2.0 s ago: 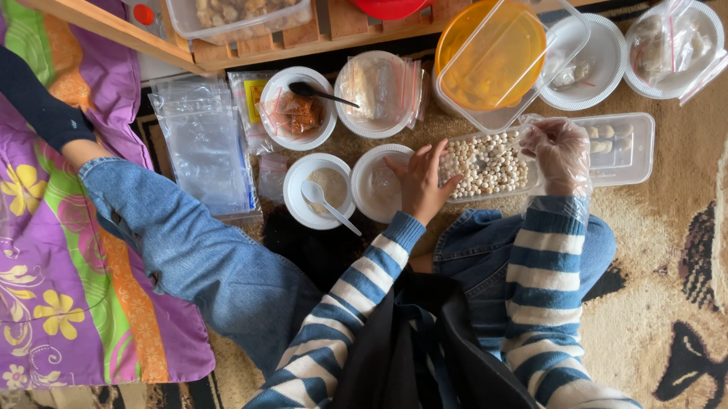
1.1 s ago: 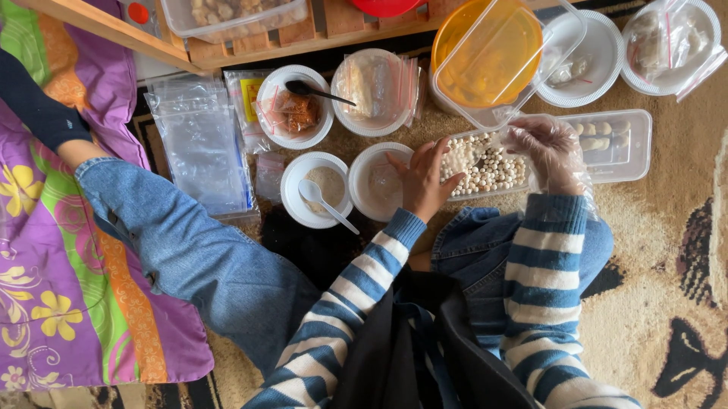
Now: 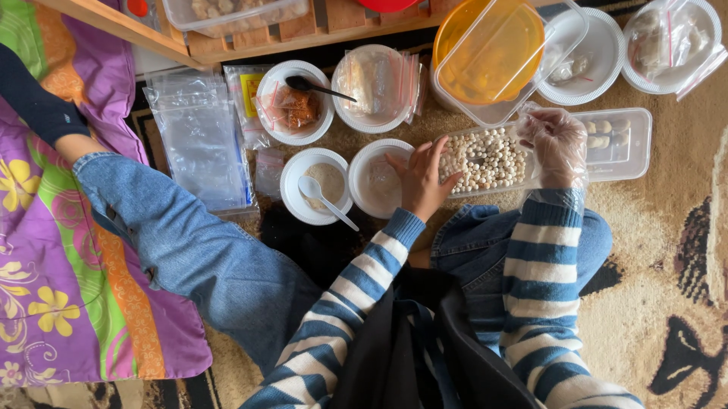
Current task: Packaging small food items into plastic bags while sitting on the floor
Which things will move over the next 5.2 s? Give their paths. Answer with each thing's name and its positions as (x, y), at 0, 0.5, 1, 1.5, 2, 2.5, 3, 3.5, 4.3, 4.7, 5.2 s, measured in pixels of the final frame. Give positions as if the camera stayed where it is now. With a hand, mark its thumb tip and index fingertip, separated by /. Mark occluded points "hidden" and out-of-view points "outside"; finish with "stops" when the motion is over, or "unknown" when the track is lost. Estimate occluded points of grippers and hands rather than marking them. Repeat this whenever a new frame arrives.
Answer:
right hand: (525, 115)/(529, 114) (527, 117)/(529, 115) (522, 118)/(526, 118) (498, 130)/(502, 126) (515, 115)/(520, 114) (507, 138)/(506, 130) (541, 148)/(541, 135) (554, 148)/(561, 131) (552, 119)/(565, 117) (553, 120)/(564, 118) (533, 122)/(545, 121)

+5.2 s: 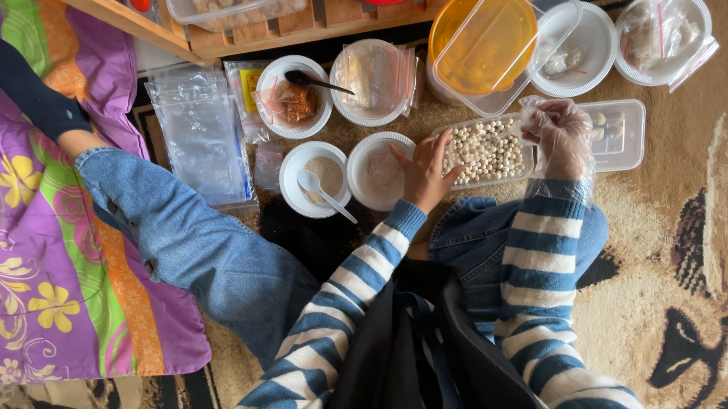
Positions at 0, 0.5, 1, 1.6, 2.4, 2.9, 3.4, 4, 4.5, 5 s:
right hand: (528, 112)/(539, 111) (505, 121)/(512, 120) (543, 101)/(547, 100) (537, 119)/(538, 109) (530, 110)/(536, 114) (540, 105)/(539, 105) (544, 105)/(543, 104) (543, 106)/(537, 107) (514, 113)/(519, 113) (534, 106)/(538, 109)

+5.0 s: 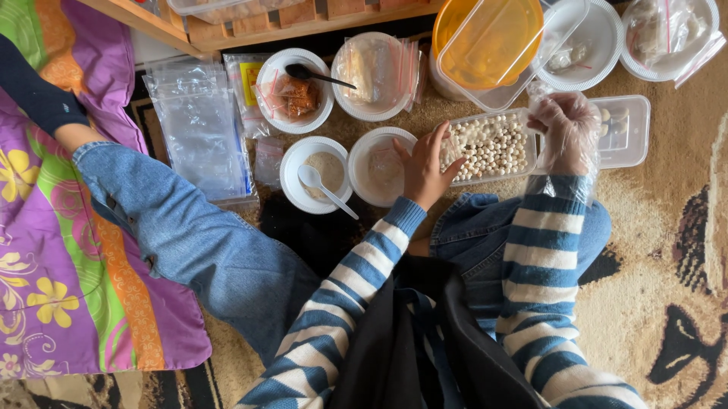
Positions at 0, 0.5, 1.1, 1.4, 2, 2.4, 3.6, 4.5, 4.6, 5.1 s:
right hand: (539, 100)/(544, 104) (526, 108)/(525, 105) (521, 107)/(522, 105) (541, 103)/(541, 104) (537, 102)/(540, 102) (532, 105)/(534, 107) (519, 105)/(521, 104) (529, 103)/(532, 105) (519, 107)/(524, 106) (516, 109)/(515, 104)

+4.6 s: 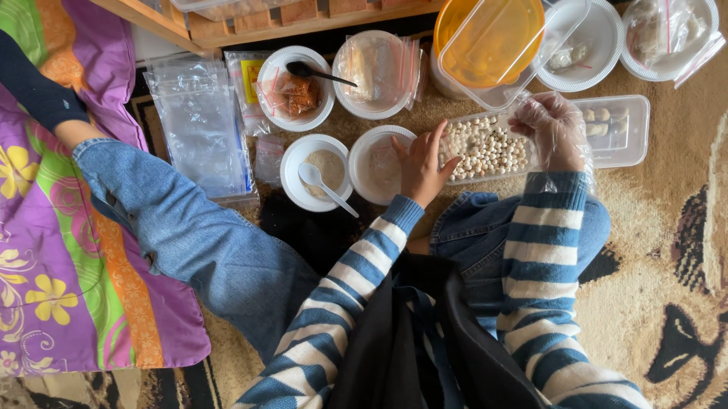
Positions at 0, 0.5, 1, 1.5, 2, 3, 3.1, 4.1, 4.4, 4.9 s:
right hand: (520, 107)/(525, 106) (517, 108)/(516, 104) (486, 129)/(489, 125) (493, 129)/(494, 121) (536, 103)/(535, 98) (532, 104)/(529, 103) (533, 103)/(530, 102) (514, 109)/(513, 108) (527, 107)/(525, 107) (515, 114)/(514, 114)

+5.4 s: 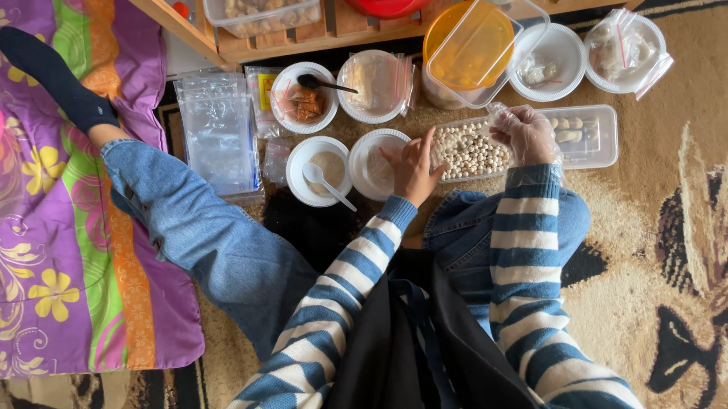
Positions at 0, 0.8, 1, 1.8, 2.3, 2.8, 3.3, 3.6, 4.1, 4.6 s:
small clear zip bag of white snack balls: (438, 152) (429, 151) (415, 153) (420, 121) (445, 58) (349, 34) (269, 76) (280, 76) (296, 80) (294, 89)
clear rectangular plastic lid: (488, 48) (488, 48) (488, 48) (488, 48) (488, 48) (488, 48) (488, 48) (488, 48) (471, 41) (467, 37)
left hand: (445, 166)/(431, 127) (442, 157)/(418, 123) (419, 151)/(394, 122) (422, 104)/(422, 87) (452, 40)/(458, 37) (362, 22)/(366, 13) (277, 65)/(281, 64) (284, 63)/(289, 58) (303, 72)/(310, 68) (300, 80)/(307, 76)
right hand: (498, 113)/(502, 116) (523, 111)/(523, 115) (531, 115)/(528, 123) (510, 122)/(509, 120) (515, 115)/(515, 121) (517, 110)/(524, 100) (418, 146)/(423, 147) (456, 122)/(455, 128) (462, 80)/(478, 82) (446, 76)/(460, 78)

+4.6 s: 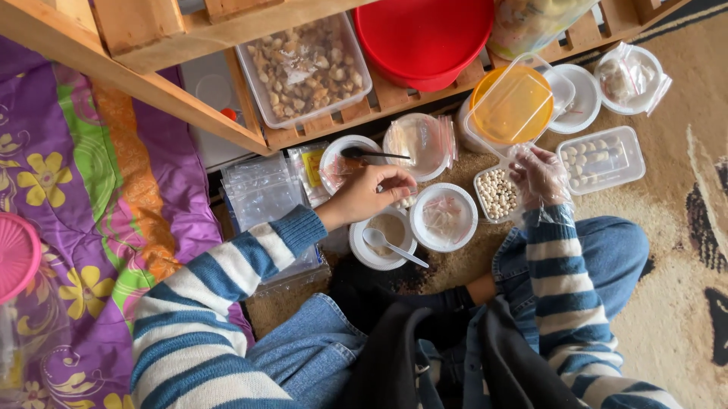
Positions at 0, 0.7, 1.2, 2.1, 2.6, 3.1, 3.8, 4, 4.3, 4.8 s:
small clear zip bag of white snack balls: (405, 199) (452, 224) (455, 228) (438, 211) (438, 193) (453, 214) (457, 219) stops
clear rectangular plastic lid: (522, 108) (515, 179) (524, 183) (520, 187) (524, 191) (531, 215) stops
left hand: (410, 190)/(415, 185) (464, 215)/(468, 208) (465, 220)/(470, 214) (444, 202)/(449, 194) (442, 180)/(450, 176) (440, 202)/(447, 199) (442, 205)/(447, 201) (446, 202)/(448, 198) (453, 204)/(456, 200) (456, 206)/(457, 202)
right hand: (516, 148)/(526, 146) (502, 210)/(522, 203) (526, 216)/(560, 194) (522, 227)/(487, 171) (532, 200)/(535, 170) (457, 217)/(459, 210) (454, 230)/(467, 208) (461, 226)/(473, 213) (472, 200)/(463, 190) (467, 223)/(468, 196)

